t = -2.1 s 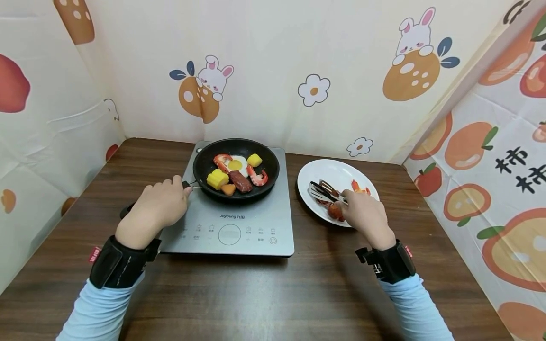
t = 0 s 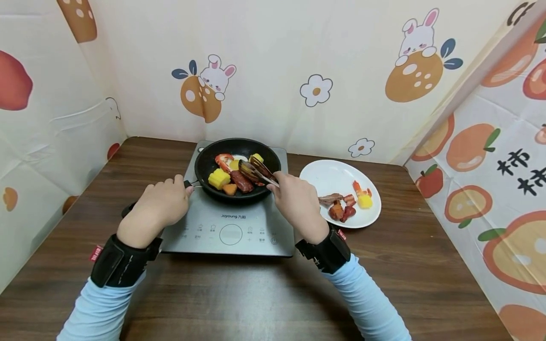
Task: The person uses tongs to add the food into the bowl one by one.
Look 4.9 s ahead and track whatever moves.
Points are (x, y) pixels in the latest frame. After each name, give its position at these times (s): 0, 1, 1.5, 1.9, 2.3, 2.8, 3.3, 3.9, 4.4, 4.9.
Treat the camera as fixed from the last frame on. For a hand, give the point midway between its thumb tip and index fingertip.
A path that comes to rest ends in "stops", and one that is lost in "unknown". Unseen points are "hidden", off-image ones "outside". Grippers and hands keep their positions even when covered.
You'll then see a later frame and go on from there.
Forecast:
metal tongs: (263, 173) (264, 174) (273, 174) (293, 176) (325, 181) (367, 195) (375, 203) (379, 205) (377, 203) (365, 196)
yellow corn piece: (365, 201) (365, 201) (365, 201) (365, 201) (365, 201) (365, 201) (365, 201) (365, 202) (363, 199) (350, 191)
right hand: (271, 184) (275, 183) (284, 185) (304, 188) (337, 195) (381, 217) (391, 225) (394, 227) (392, 225) (380, 217)

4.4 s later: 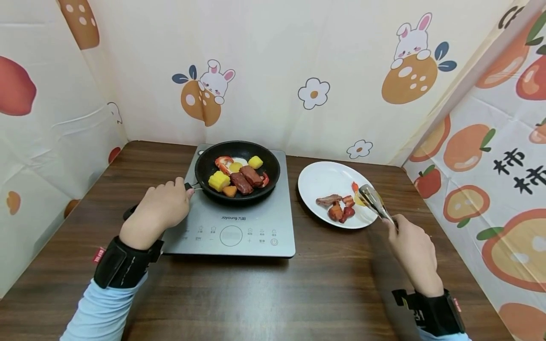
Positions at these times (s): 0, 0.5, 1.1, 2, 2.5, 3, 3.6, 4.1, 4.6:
metal tongs: (375, 203) (363, 196) (329, 178) (273, 163) (270, 165) (269, 166) (270, 167) (272, 169) (273, 170)
yellow corn piece: (361, 198) (347, 190) (313, 172) (262, 161) (260, 161) (258, 161) (259, 162) stops
right hand: (390, 225) (378, 217) (344, 198) (288, 180) (283, 181) (283, 181) (285, 184) stops

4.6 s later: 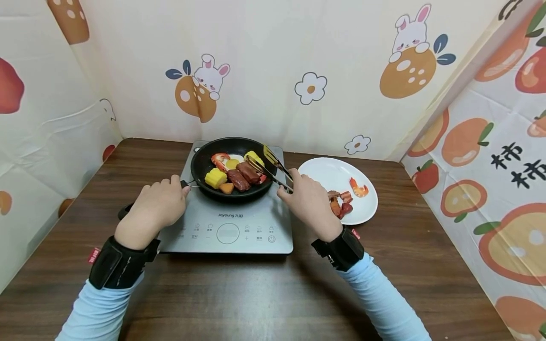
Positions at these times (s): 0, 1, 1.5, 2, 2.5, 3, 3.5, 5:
metal tongs: (270, 168) (318, 176) (363, 189) (367, 195) (366, 195) (365, 197) (366, 199) (345, 181)
orange and white shrimp: (358, 189) (358, 189) (358, 189) (358, 189) (358, 188) (357, 189) (357, 189) (332, 167)
right hand: (286, 182) (331, 193) (376, 207) (381, 213) (380, 214) (378, 218) (379, 220) (358, 198)

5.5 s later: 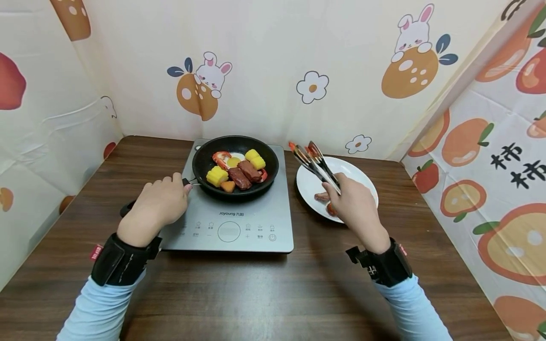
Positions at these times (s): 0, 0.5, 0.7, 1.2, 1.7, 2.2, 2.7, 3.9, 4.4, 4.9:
metal tongs: (319, 167) (279, 159) (266, 160) (249, 160) (246, 161) (247, 162) (248, 162) (301, 169) (344, 185) (361, 200)
orange and white shrimp: (303, 152) (261, 148) (249, 150) (235, 154) stops
right hand: (329, 186) (291, 175) (278, 173) (262, 174) (260, 177) (262, 177) (261, 177) (314, 186) (356, 201) (374, 220)

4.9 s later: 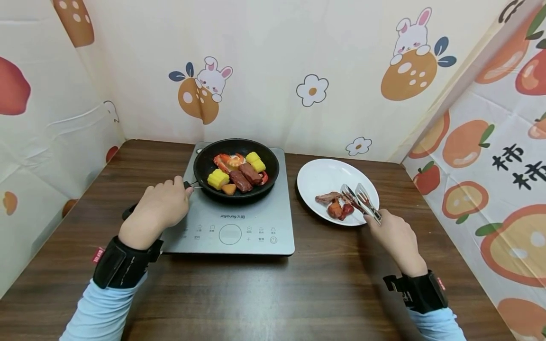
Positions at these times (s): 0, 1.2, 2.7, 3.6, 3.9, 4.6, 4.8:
metal tongs: (362, 202) (363, 204) (311, 181) (248, 187) stops
striped pork belly piece: (351, 198) (356, 198) (296, 169) (232, 181) (230, 182) stops
right hand: (375, 222) (376, 223) (321, 197) (264, 202) stops

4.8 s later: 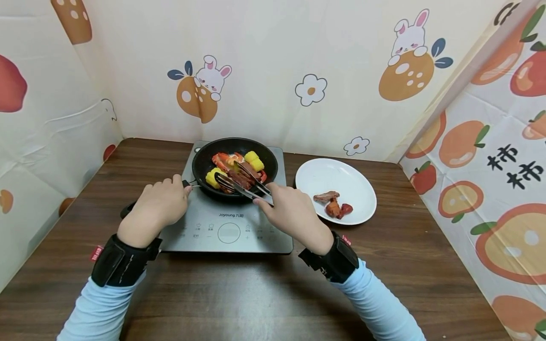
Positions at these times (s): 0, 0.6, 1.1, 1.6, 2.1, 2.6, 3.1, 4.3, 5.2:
metal tongs: (245, 183) (258, 181) (303, 193) (341, 209) (343, 215) (347, 214) (351, 211) (314, 181) (236, 164)
orange-brown chicken piece: (333, 208) (333, 208) (333, 208) (333, 208) (336, 207) (339, 205) (343, 201) (303, 168) (223, 158)
right hand: (261, 200) (270, 198) (315, 210) (354, 230) (357, 235) (360, 234) (364, 231) (327, 201) (251, 179)

